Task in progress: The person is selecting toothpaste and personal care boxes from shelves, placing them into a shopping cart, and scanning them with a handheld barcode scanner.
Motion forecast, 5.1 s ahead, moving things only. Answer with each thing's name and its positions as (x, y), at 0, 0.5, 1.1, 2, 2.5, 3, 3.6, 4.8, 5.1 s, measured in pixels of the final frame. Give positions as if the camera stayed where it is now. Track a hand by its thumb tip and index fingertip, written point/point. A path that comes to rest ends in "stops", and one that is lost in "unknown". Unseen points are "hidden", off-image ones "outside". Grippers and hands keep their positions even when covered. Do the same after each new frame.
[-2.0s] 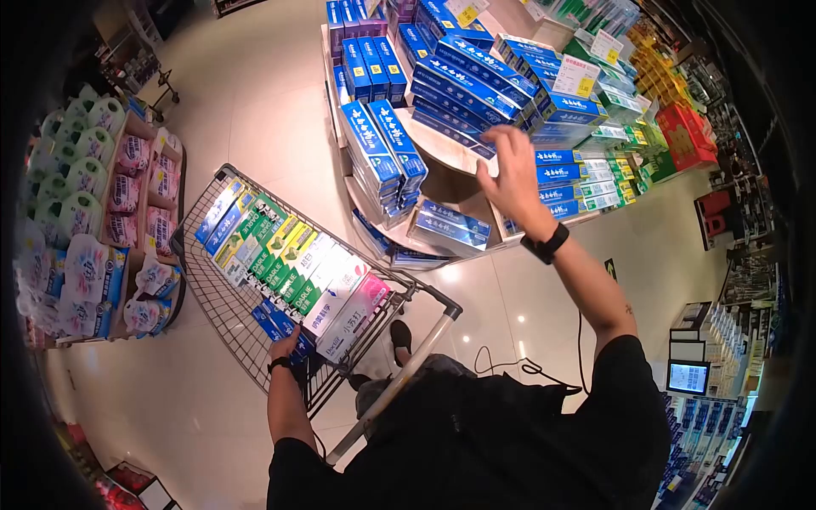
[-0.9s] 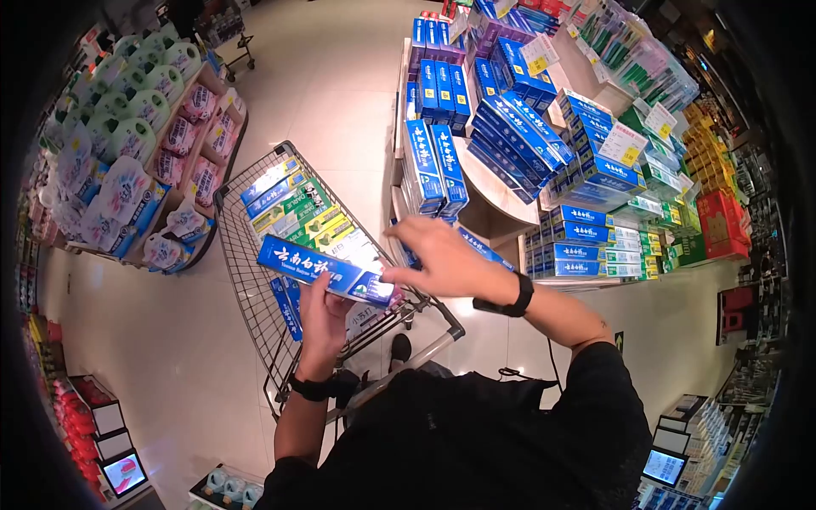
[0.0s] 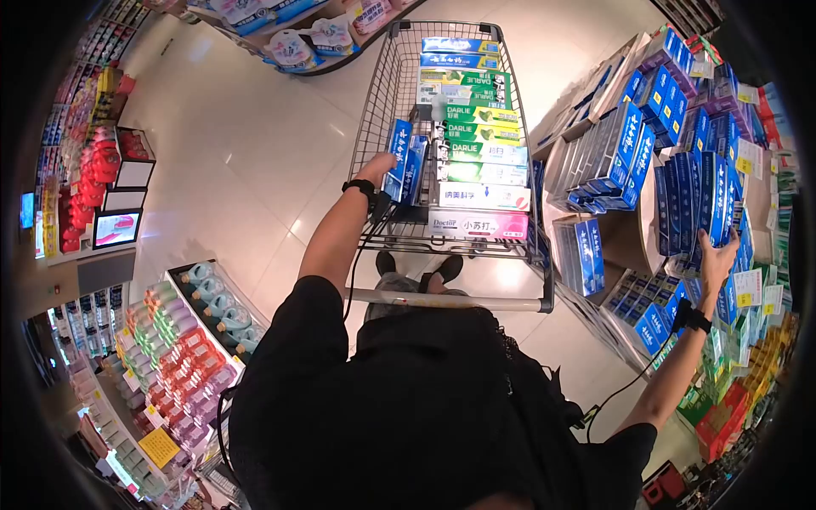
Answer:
blue toothpaste box: (398, 159) (391, 154) (397, 151) (391, 142) stops
blue toothpaste box: (714, 198) (632, 202) (572, 218) (450, 165) (403, 155) (407, 153) (392, 157) (416, 157) (416, 157)
blue toothpaste box: (728, 200) (658, 195) (595, 205) (487, 156) (550, 217) (556, 250) (559, 242) (643, 140) (652, 187)
left hand: (396, 162)/(401, 162) (385, 149)/(389, 155) (406, 167)/(378, 145) (461, 176)/(472, 150) (409, 149)/(416, 152) (423, 159)/(394, 143) (430, 157)/(407, 129) (459, 140)/(456, 126) (423, 146)/(420, 134)
right hand: (704, 228)/(732, 225) (623, 255)/(671, 226) (566, 272)/(617, 236) (464, 201)/(508, 167) (546, 240)/(557, 221) (551, 275)/(563, 253) (563, 278)/(582, 257) (632, 152)/(651, 159) (646, 205)/(660, 207)

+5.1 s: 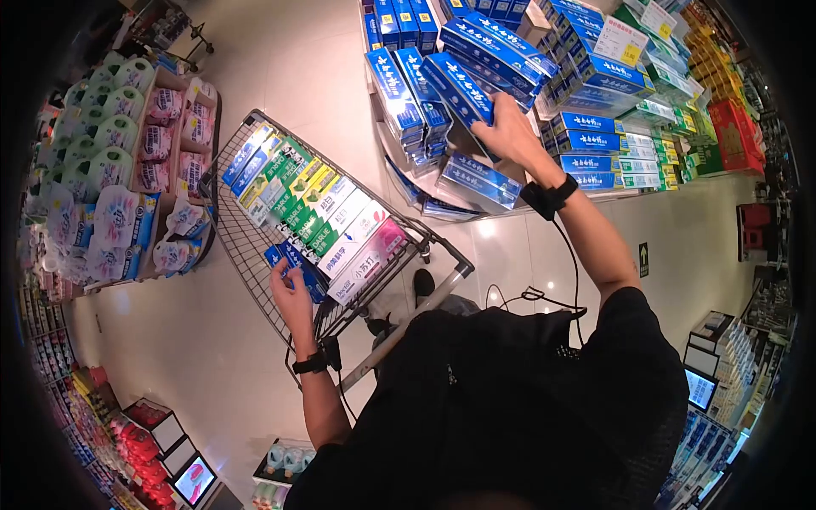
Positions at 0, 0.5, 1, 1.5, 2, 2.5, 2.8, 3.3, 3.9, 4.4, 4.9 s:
blue toothpaste box: (464, 99) (475, 173) (487, 190) stops
pair of blue toothpaste boxes: (500, 46) (500, 46) (500, 46) (493, 47) (403, 121) (297, 283) (306, 268) (304, 273) (301, 281) stops
pair of blue toothpaste boxes: hidden hidden hidden hidden hidden (488, 87) (488, 87) (488, 87) (488, 87) (486, 62) (398, 120)
left hand: (295, 267)/(287, 259) (294, 268)/(286, 259) (297, 286)/(287, 277) (307, 318)/(295, 310) (316, 353)/(292, 350) (331, 362)/(302, 347) (333, 365)/(306, 346) (327, 360)/(301, 339) (319, 363)/(304, 355) (316, 374)/(311, 371) (327, 372)/(321, 371)
right hand: (476, 119)/(493, 102) (493, 196)/(498, 173) (508, 107)/(510, 90) (502, 80)/(520, 35) (441, 173)/(449, 88) (302, 308)/(317, 267) (302, 296)/(325, 263) (289, 302)/(303, 261) (484, 82)/(507, 55) (503, 88)/(515, 43) (436, 132)/(441, 71)

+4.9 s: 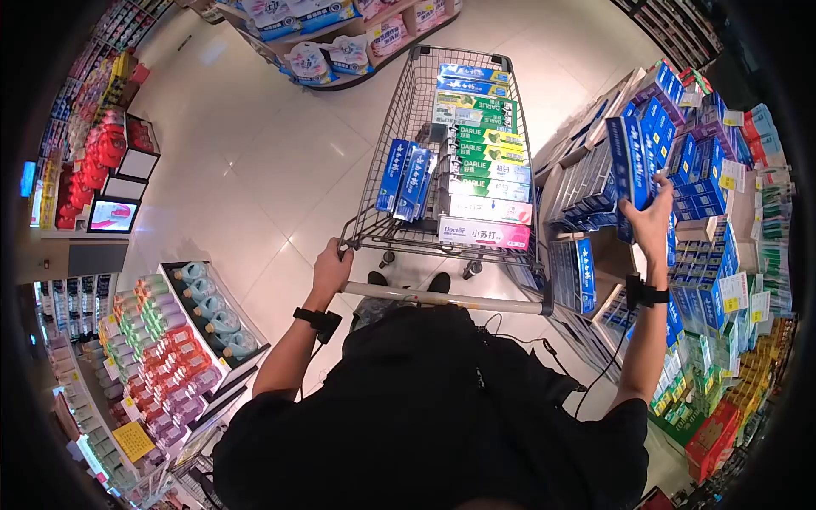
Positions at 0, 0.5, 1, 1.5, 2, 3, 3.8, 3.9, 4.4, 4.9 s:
metal shopping cart: (449, 166) (444, 160) (450, 159) (454, 157) (447, 153) (461, 134) (473, 104) (474, 100) (493, 79) (511, 56)
pair of blue toothpaste boxes: (634, 168) (408, 159) (407, 170) (398, 155) stops
left hand: (349, 248)/(342, 242) (354, 250)/(347, 243) (363, 253)/(354, 242) (361, 236)/(357, 225) (346, 227)/(338, 210) (340, 187)/(337, 175) (357, 131)/(357, 121) (357, 124)/(358, 115) (373, 80)/(375, 75) (400, 40)/(402, 37)
right hand: (624, 197)/(656, 175) (398, 166)/(435, 160) (391, 183)/(426, 180) (499, 270)/(505, 274) (492, 259)/(496, 268) (497, 237)/(500, 239) (494, 203)/(498, 213) (490, 199)/(494, 209) (496, 154)/(499, 167) (510, 108)/(511, 119)

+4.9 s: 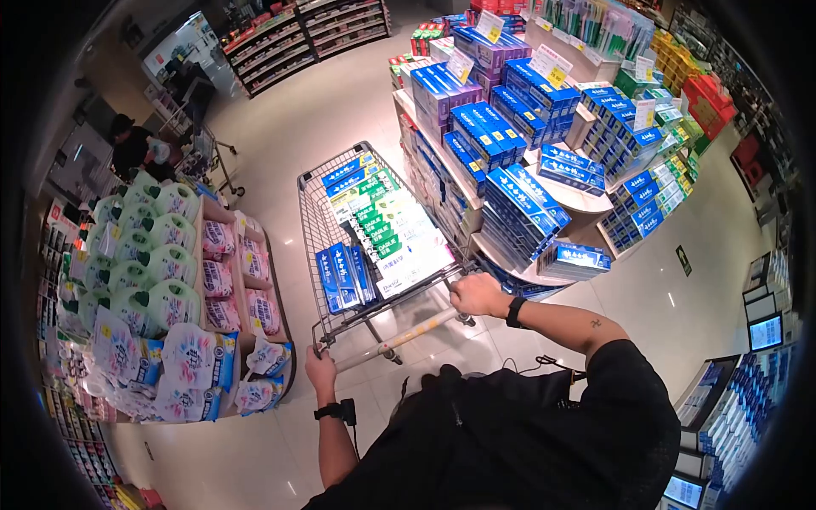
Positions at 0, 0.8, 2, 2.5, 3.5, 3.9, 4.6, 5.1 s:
metal shopping cart: (376, 242) (344, 196) (337, 180) (331, 176) (320, 174) (334, 165) (349, 171) (349, 173)
blue toothpaste multipack: (490, 133) (490, 133) (485, 124) (439, 99) (312, 196) (315, 195) (298, 190) (298, 190)
left hand: (324, 348)/(320, 343) (284, 294)/(281, 282) (283, 274)/(282, 260) (289, 267)/(287, 256) (290, 260)/(287, 254) (293, 254)/(290, 248) (283, 249)/(281, 245) (279, 252)/(276, 247)
right hand: (456, 293)/(463, 293) (413, 196)/(419, 194) (491, 143)/(498, 109) (457, 118)/(452, 85) (313, 203)/(317, 206) (312, 207)/(323, 216) (512, 140)/(523, 130) (521, 104)/(527, 101)

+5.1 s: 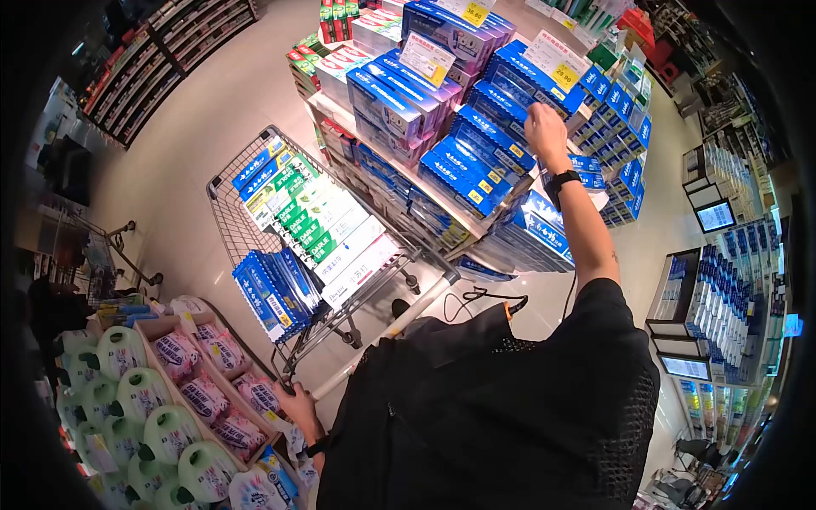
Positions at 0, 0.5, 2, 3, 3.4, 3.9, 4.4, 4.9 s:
metal shopping cart: (312, 242) (315, 241) (304, 256) (311, 255) (307, 257) (308, 259) (311, 260) (313, 244)
blue toothpaste multipack: (501, 111) (494, 122) (305, 285) (301, 298) (301, 298) (301, 298) hidden hidden
blue toothpaste multipack: (463, 176) (463, 176) (463, 176) (454, 181) (471, 178) (352, 232) (301, 280) (292, 277)
left hand: (293, 380)/(285, 375) (295, 381)/(286, 374) (309, 388)/(303, 384) (299, 391)/(293, 387) (310, 392)/(304, 388) (314, 389)/(307, 385) (315, 384)/(308, 381) (299, 376)/(295, 372)
right hand: (527, 114)/(532, 108) (505, 144)/(512, 127) (304, 299)/(320, 269) (455, 206)/(470, 177) (471, 193)/(484, 169) (371, 236)/(372, 180) (304, 275)/(317, 275) (315, 269)/(320, 248)

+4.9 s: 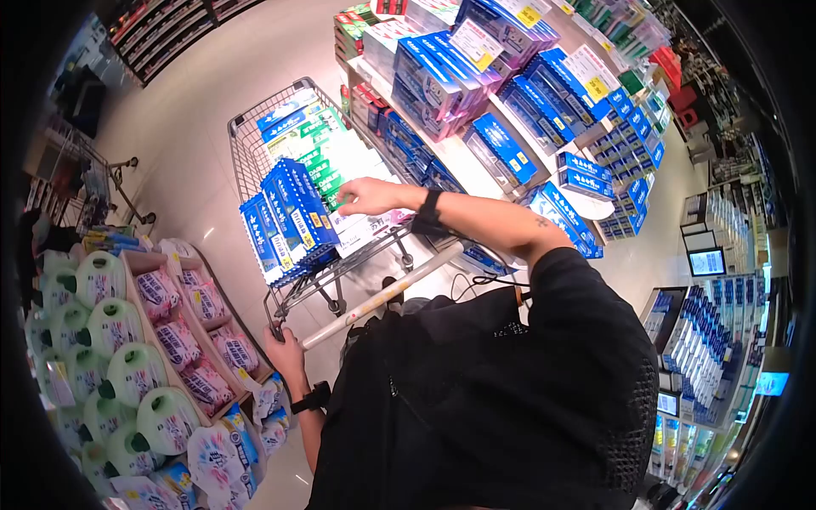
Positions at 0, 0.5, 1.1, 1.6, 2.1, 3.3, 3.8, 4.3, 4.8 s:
metal shopping cart: (325, 194) (326, 190) (321, 198) (320, 205) (316, 210) (320, 194) stops
blue toothpaste multipack: (300, 207) (300, 207) (300, 207) (300, 207) (300, 207) (266, 239) (272, 232) (255, 244) (262, 247)
blue toothpaste multipack: (501, 150) (499, 147) (504, 149) (494, 153) (354, 183) (302, 217) (306, 211) (304, 223) (304, 223)
left hand: (285, 324)/(280, 320) (279, 330)/(273, 325) (288, 336)/(280, 331) (292, 340)/(285, 336) (295, 340)/(290, 337) (291, 252)/(245, 244) (296, 249)/(254, 230) (258, 269)/(234, 259) (274, 270)/(245, 260)
right hand: (331, 208)/(337, 192) (498, 161)/(510, 149) (510, 148)/(516, 145) (516, 153)/(518, 138) (388, 169)/(392, 152) (316, 215)/(323, 209) (317, 211)/(333, 211) (467, 147)/(473, 145) (511, 154)/(519, 145)

